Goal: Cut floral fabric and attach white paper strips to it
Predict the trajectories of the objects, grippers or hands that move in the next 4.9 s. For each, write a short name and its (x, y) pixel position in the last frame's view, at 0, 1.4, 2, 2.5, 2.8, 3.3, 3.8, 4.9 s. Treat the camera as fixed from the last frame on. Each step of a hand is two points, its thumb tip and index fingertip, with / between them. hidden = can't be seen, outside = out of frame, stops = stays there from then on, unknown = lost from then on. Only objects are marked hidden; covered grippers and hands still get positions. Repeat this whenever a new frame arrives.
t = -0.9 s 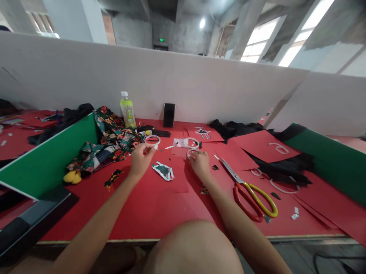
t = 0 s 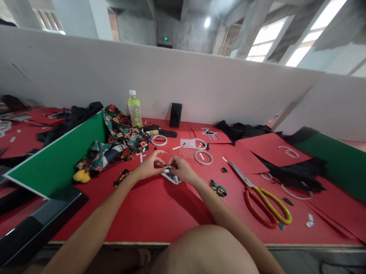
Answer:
floral fabric piece with white strips: (171, 176) (164, 158) (173, 155) (173, 154) (174, 155) (174, 153) stops
left hand: (167, 171)/(165, 153) (165, 155)/(156, 143) (162, 153)/(162, 153) (163, 156)/(164, 153) (163, 156)/(163, 154) (164, 159)/(166, 156) (164, 158)/(167, 154) (166, 161)/(169, 156)
right hand: (170, 170)/(168, 165) (166, 159)/(162, 162) (172, 157)/(172, 157) (172, 157)/(171, 156) (172, 156)/(172, 157) (174, 157)/(172, 155) (178, 155)/(175, 156) (171, 159)/(174, 155)

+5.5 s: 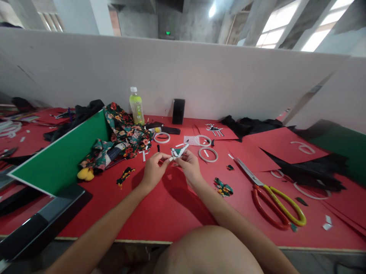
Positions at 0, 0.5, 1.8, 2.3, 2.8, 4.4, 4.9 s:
left hand: (170, 159)/(171, 159) (163, 158)/(169, 161) (168, 161)/(173, 164) (174, 165)/(180, 170) (161, 147)/(161, 149) (56, 138)/(62, 143) (144, 147)/(141, 141)
right hand: (174, 158)/(178, 153) (172, 158)/(176, 153) (173, 160)/(179, 154) (177, 156)/(185, 153) (179, 153)/(183, 146) (179, 155)/(180, 146) (180, 156)/(178, 140)

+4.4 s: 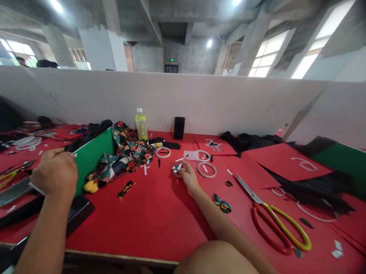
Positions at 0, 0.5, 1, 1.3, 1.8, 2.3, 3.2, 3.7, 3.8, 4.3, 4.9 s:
floral fabric piece with white strips: (177, 168) (171, 168) (172, 171) (171, 173) (167, 173) (168, 174) (171, 173) (175, 168) stops
left hand: (74, 153)/(77, 157) (145, 161)/(143, 156) (171, 171)/(166, 160) (171, 173)/(168, 164) (167, 172)/(163, 165) (168, 173)/(168, 171) (166, 178)/(172, 172) (171, 174)/(178, 166) stops
right hand: (177, 169)/(179, 161) (177, 170)/(177, 155) (176, 171)/(178, 158) (173, 173)/(175, 160) (172, 172)/(171, 170) (170, 174)/(169, 176) (173, 172)/(171, 175) (176, 169)/(175, 169) (178, 168)/(176, 168) (177, 170)/(176, 170) (176, 171)/(176, 170)

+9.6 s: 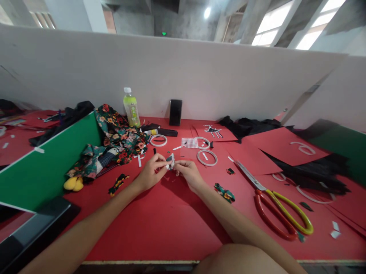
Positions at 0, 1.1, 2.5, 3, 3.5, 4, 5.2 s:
left hand: (168, 166)/(174, 164) (168, 166)/(173, 164) (154, 157)/(159, 154) (152, 162)/(158, 166) (166, 166)/(169, 162) (167, 168)/(171, 164) (165, 169)/(173, 164)
right hand: (172, 166)/(170, 167) (172, 167)/(170, 167) (175, 162)/(172, 157) (174, 165)/(174, 153) (175, 165)/(177, 152) stops

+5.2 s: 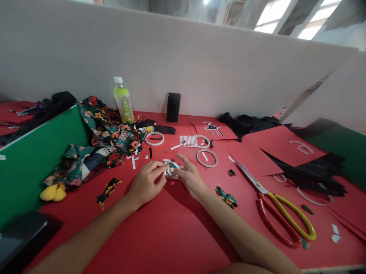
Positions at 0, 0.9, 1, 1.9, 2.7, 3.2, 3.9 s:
left hand: (163, 173)/(171, 167) (164, 171)/(169, 165) (164, 171)/(169, 168) (163, 174)/(168, 174) (163, 169)/(167, 173) (165, 171)/(172, 171) (166, 167)/(169, 166)

